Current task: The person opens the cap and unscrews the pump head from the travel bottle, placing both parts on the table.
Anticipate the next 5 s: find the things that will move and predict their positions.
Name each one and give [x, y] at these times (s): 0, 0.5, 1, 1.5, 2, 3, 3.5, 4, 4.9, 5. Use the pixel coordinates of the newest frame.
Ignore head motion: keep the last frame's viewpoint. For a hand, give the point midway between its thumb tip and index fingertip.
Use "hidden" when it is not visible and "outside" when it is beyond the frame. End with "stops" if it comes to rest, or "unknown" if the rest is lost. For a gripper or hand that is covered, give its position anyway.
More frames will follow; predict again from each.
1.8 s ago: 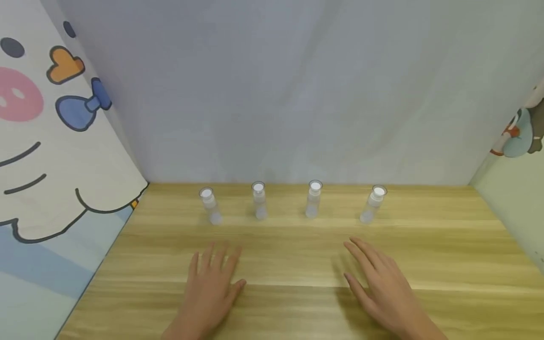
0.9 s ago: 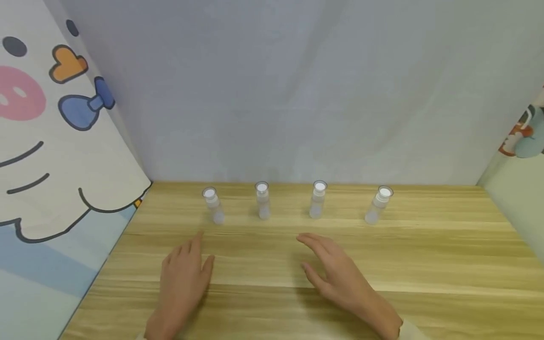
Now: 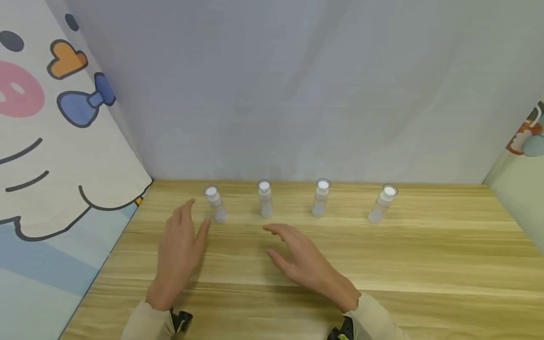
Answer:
translucent travel bottle: [218, 210] [218, 210] [218, 210] [218, 209] [218, 211] [237, 227] [251, 228] [272, 229] [314, 241] [315, 241]
clear plastic cap: [212, 194] [212, 194] [212, 194] [211, 193] [210, 195] [223, 210] [232, 215] [248, 217] [292, 230] [294, 230]
white pump head: [213, 196] [213, 196] [213, 196] [213, 195] [212, 197] [226, 212] [237, 218] [253, 220] [297, 231] [299, 232]
left hand: [202, 208] [205, 200] [210, 193] [213, 192] [211, 195] [228, 208] [237, 212] [252, 215] [298, 226] [300, 229]
right hand: [263, 235] [251, 229] [245, 228] [241, 227] [241, 225] [243, 225] [249, 225] [262, 226] [300, 235] [302, 235]

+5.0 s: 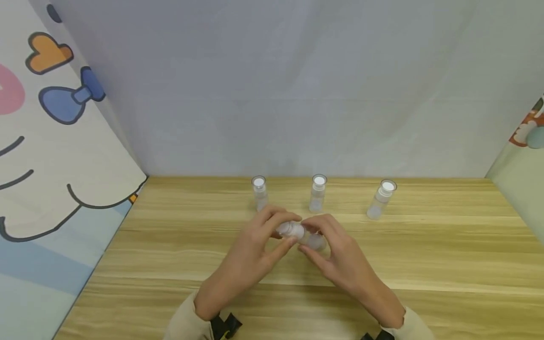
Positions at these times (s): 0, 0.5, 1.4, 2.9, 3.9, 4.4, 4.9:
translucent travel bottle: [310, 239] [313, 242] [312, 244] [326, 238] [317, 240] stops
clear plastic cap: [287, 229] [287, 232] [288, 240] [253, 222] hidden hidden hidden
white pump head: [293, 230] [294, 236] [291, 241] [304, 231] [307, 230] [304, 232] [303, 233]
left hand: [294, 227] [295, 236] [290, 242] [267, 222] [231, 215] stops
right hand: [296, 233] [296, 236] [295, 241] [311, 235] [307, 236] stops

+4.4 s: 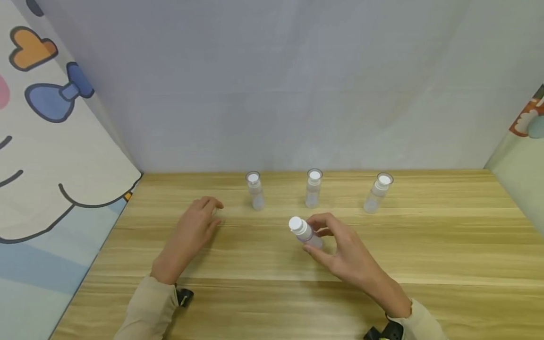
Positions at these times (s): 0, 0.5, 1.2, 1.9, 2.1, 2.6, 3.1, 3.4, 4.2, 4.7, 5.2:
translucent travel bottle: [311, 237] [310, 239] [309, 240] [310, 242] [309, 242] [308, 243] [309, 246] [309, 249] [307, 261] stops
white pump head: [299, 228] [298, 228] [297, 230] [297, 230] [297, 230] [294, 232] [292, 236] [293, 241] [290, 254] [287, 249] [286, 244]
left hand: [221, 212] [223, 212] [222, 209] [220, 204] [221, 204] [235, 208] [262, 221] [281, 239] [293, 255] [285, 243] [282, 238]
right hand: [301, 232] [300, 233] [298, 235] [298, 235] [298, 235] [296, 237] [295, 240] [294, 243] [290, 253] stops

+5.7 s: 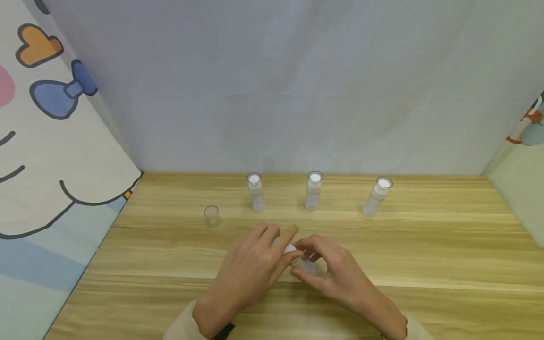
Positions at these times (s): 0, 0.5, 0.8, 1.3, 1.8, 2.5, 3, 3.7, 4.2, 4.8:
white pump head: [289, 249] [289, 249] [292, 253] [292, 257] [290, 257] [292, 259] [292, 261] [289, 260] [294, 263] [295, 264]
left hand: [293, 238] [302, 251] [300, 257] [291, 260] [288, 259] [291, 255] [290, 256] [289, 263] [294, 260] [299, 259]

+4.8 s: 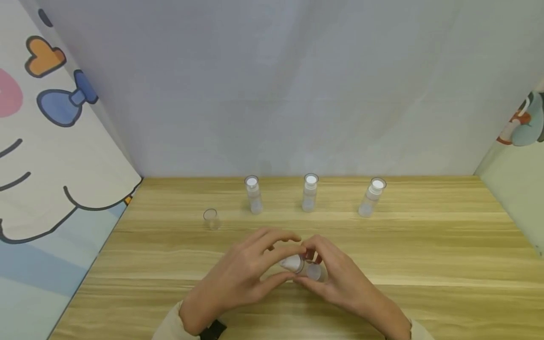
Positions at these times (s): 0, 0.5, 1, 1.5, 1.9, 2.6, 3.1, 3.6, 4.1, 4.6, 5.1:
white pump head: [292, 263] [292, 259] [291, 260] [287, 259] [280, 257] [271, 246] [261, 234] [251, 227] [242, 224] [238, 224] [237, 222]
left hand: [296, 258] [292, 263] [292, 257] [288, 256] [285, 254] [274, 242] [263, 232] [252, 227] [247, 220] [242, 220] [241, 219]

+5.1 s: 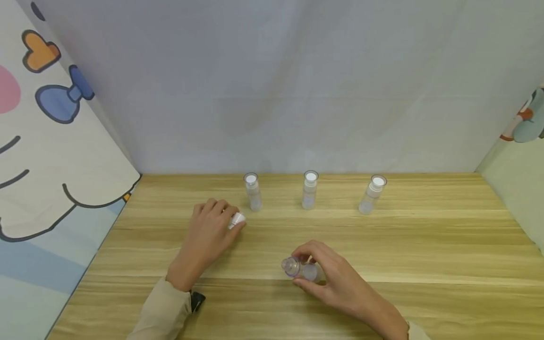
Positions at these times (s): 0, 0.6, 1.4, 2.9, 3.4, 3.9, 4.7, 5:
translucent travel bottle: [300, 269] [299, 271] [298, 271] [292, 261] [288, 255] [284, 249] [276, 239] [274, 234]
white pump head: [236, 220] [234, 222] [231, 222] [223, 221] stops
translucent travel bottle with white pump: [253, 192] [253, 192] [253, 192] [253, 192] [253, 192] [253, 192] [247, 188] [238, 190]
left hand: [240, 217] [236, 217] [231, 216] [234, 202] [246, 181] [254, 182] [248, 177] [239, 177]
right hand: [289, 265] [287, 265] [287, 266] [282, 256] [278, 250] [274, 244] [267, 234] [267, 229]

